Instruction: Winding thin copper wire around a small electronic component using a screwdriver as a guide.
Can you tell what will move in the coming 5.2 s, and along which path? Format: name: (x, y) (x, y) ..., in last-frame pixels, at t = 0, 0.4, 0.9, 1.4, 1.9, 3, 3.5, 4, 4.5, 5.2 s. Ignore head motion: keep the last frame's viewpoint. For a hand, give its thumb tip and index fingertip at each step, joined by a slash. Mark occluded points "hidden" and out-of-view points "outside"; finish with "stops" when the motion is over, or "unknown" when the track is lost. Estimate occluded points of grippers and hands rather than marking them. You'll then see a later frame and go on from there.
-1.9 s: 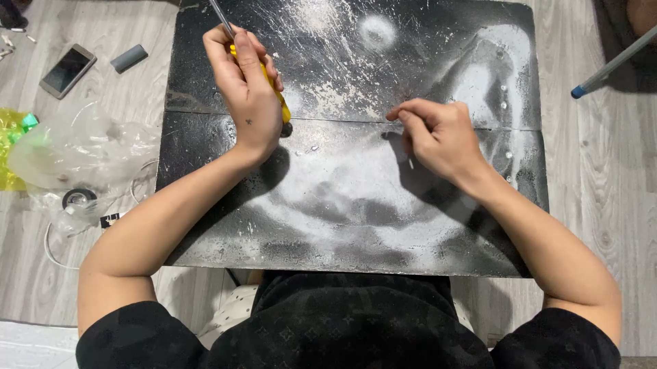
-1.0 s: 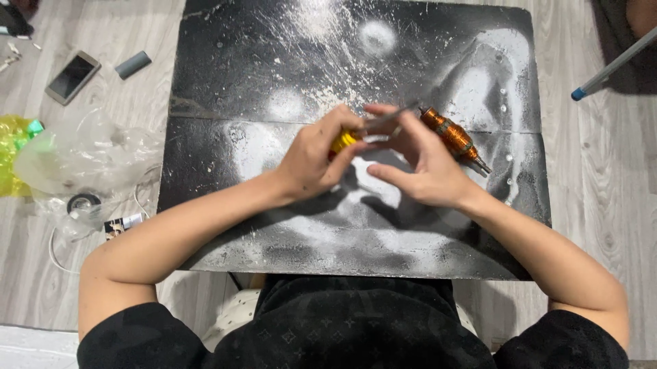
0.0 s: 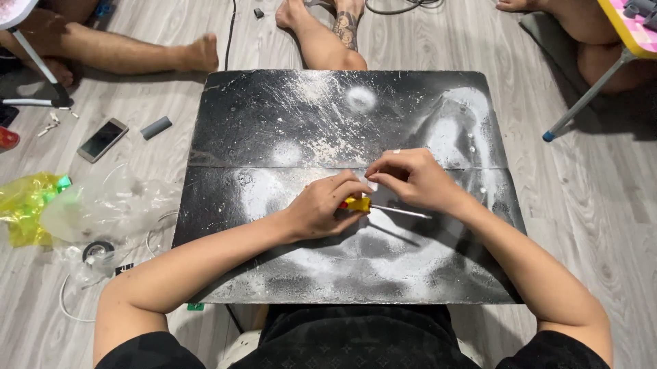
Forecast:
yellow and red screwdriver: (361, 205) (352, 178) (345, 163) (333, 171) (328, 146) (320, 163) (345, 180) (340, 212) (310, 139) (345, 225)
left hand: (368, 208)/(368, 190) (354, 182)/(357, 165) (344, 166)/(347, 159) (329, 172)/(341, 172) (333, 146)/(339, 140) (330, 169)/(331, 167) (346, 177)/(351, 150) (348, 216)/(353, 205) (320, 133)/(326, 134) (350, 229)/(359, 211)
right hand: (372, 175)/(370, 175) (372, 184)/(371, 184) (377, 180)/(370, 180) (387, 165)/(381, 164) (365, 195)/(353, 192) (391, 149)/(388, 151) (364, 189)/(357, 188) (376, 161)/(373, 162) (369, 176)/(366, 179) (368, 166)/(372, 168)

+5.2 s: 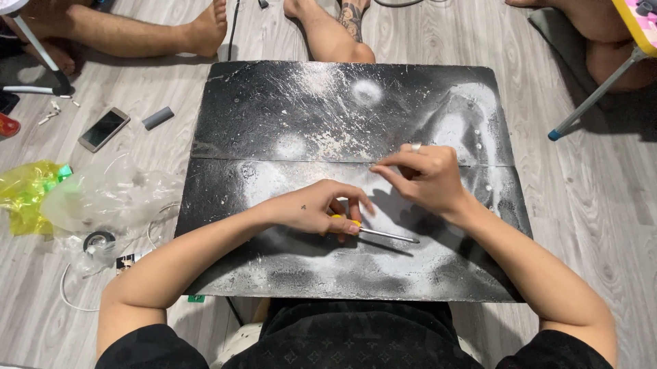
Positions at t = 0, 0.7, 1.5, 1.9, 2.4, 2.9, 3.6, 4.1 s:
yellow and red screwdriver: (351, 224) (320, 134) (350, 221) (320, 141) (347, 178) (351, 211) (338, 144) (354, 221)
left hand: (356, 228)/(366, 211) (331, 135)/(331, 123) (353, 228)/(370, 196) (329, 142)/(342, 140) (352, 182)/(357, 141) (358, 216)/(360, 206) (339, 141)/(341, 121) (354, 227)/(368, 186)
right hand: (376, 165)/(379, 167) (385, 160)/(388, 165) (380, 159)/(377, 161) (399, 145)/(397, 152) (382, 166)/(380, 165) (382, 156)/(382, 160) (376, 172)/(374, 176) (376, 164)/(373, 168)

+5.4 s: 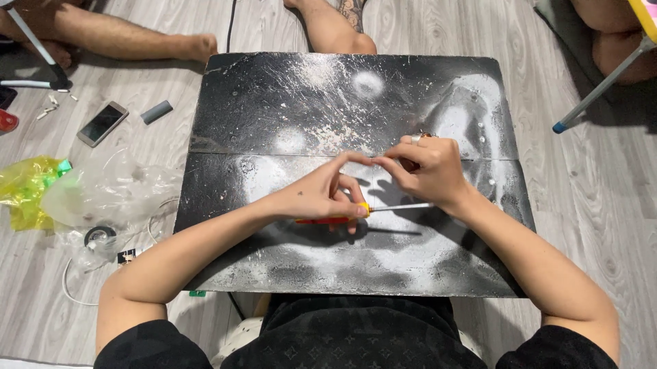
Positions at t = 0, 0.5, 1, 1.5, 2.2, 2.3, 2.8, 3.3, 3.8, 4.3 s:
yellow and red screwdriver: (359, 210) (343, 176) (335, 137) (356, 191) (350, 198) (350, 180) (337, 145) (356, 213) (332, 164) (334, 145)
left hand: (361, 211)/(370, 165) (351, 177)/(358, 172) (333, 130)/(341, 109) (358, 192)/(369, 149) (356, 201)/(360, 193) (355, 183)/(358, 177) (338, 136)/(345, 129) (358, 216)/(365, 174) (345, 160)/(351, 155) (336, 139)/(343, 126)
right hand: (377, 155)/(387, 163) (389, 145)/(408, 158) (379, 158)/(388, 168) (373, 167)/(379, 175) (375, 163)/(387, 170) (381, 157)/(392, 167) (379, 162)/(385, 170) (376, 159)/(382, 164) (391, 146)/(395, 157) (392, 152)/(398, 163)

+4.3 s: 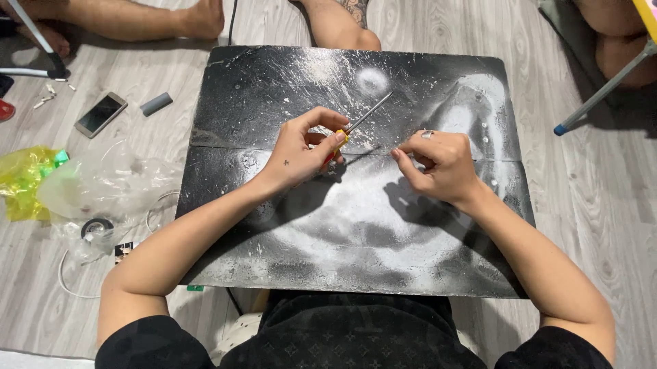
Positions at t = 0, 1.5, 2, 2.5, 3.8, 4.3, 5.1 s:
yellow and red screwdriver: (339, 140) (356, 189) (342, 150) (340, 141) (354, 164) (347, 157) (367, 191)
left hand: (341, 134)/(349, 120) (359, 186)/(362, 183) (343, 140)/(351, 138) (339, 131)/(346, 127) (364, 175)/(368, 150) (358, 160)/(364, 148) (369, 195)/(375, 182)
right hand: (397, 148)/(403, 160) (393, 148)/(393, 156) (396, 147)/(397, 156) (384, 161)/(385, 169) (377, 173)/(378, 177) (379, 168)/(379, 172) (386, 162)/(385, 165)

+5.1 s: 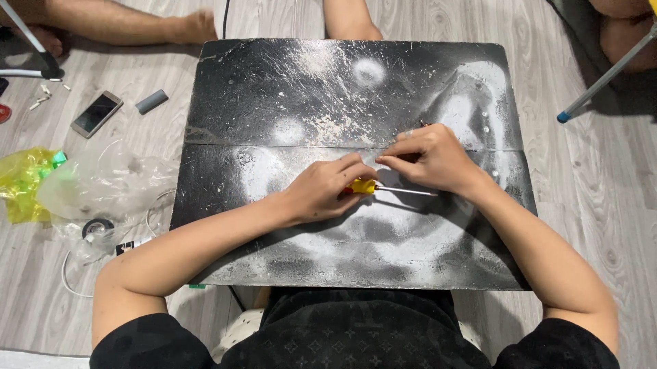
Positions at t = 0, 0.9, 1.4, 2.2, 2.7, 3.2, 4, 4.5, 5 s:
yellow and red screwdriver: (364, 187) (355, 160) (350, 149) (357, 156) (364, 181) (360, 176) (336, 131) (361, 181) (345, 144)
left hand: (367, 190)/(373, 177) (357, 165)/(354, 152) (351, 151)/(355, 139) (360, 159)/(370, 147) (365, 185)/(376, 169) (364, 183)/(375, 151) (343, 128)/(350, 108) (366, 187)/(372, 149) (354, 149)/(362, 145)
right hand: (383, 157)/(383, 159) (395, 142)/(396, 144) (390, 156)/(389, 158) (383, 155)/(377, 155) (388, 140)/(384, 144) (388, 136)/(408, 146) (385, 159)/(388, 159) (388, 134)/(389, 141) (397, 128)/(407, 137)

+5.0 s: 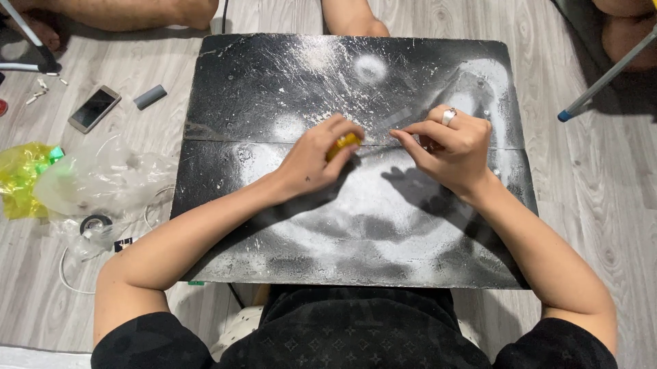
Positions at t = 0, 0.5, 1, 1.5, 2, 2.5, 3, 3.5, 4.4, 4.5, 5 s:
yellow and red screwdriver: (346, 141) (335, 122) (363, 188) (361, 176) (333, 119) (366, 179) (361, 176) (337, 125) (361, 174) (356, 159) (340, 128)
left hand: (354, 146)/(363, 142) (339, 122)/(344, 102) (369, 192)/(375, 172) (369, 178)/(375, 171) (330, 114)/(346, 98) (371, 184)/(377, 154) (367, 180)/(376, 167) (342, 123)/(349, 102) (368, 179)/(374, 168) (362, 164)/(370, 160) (344, 126)/(353, 111)
right hand: (399, 125)/(408, 134) (381, 156)/(385, 155) (391, 136)/(391, 138) (399, 127)/(404, 135) (398, 132)/(407, 142) (393, 130)/(400, 135) (391, 133)/(407, 142) (392, 140)/(397, 144) (386, 137)/(405, 142) (390, 132)/(410, 140) (389, 142)/(396, 149)

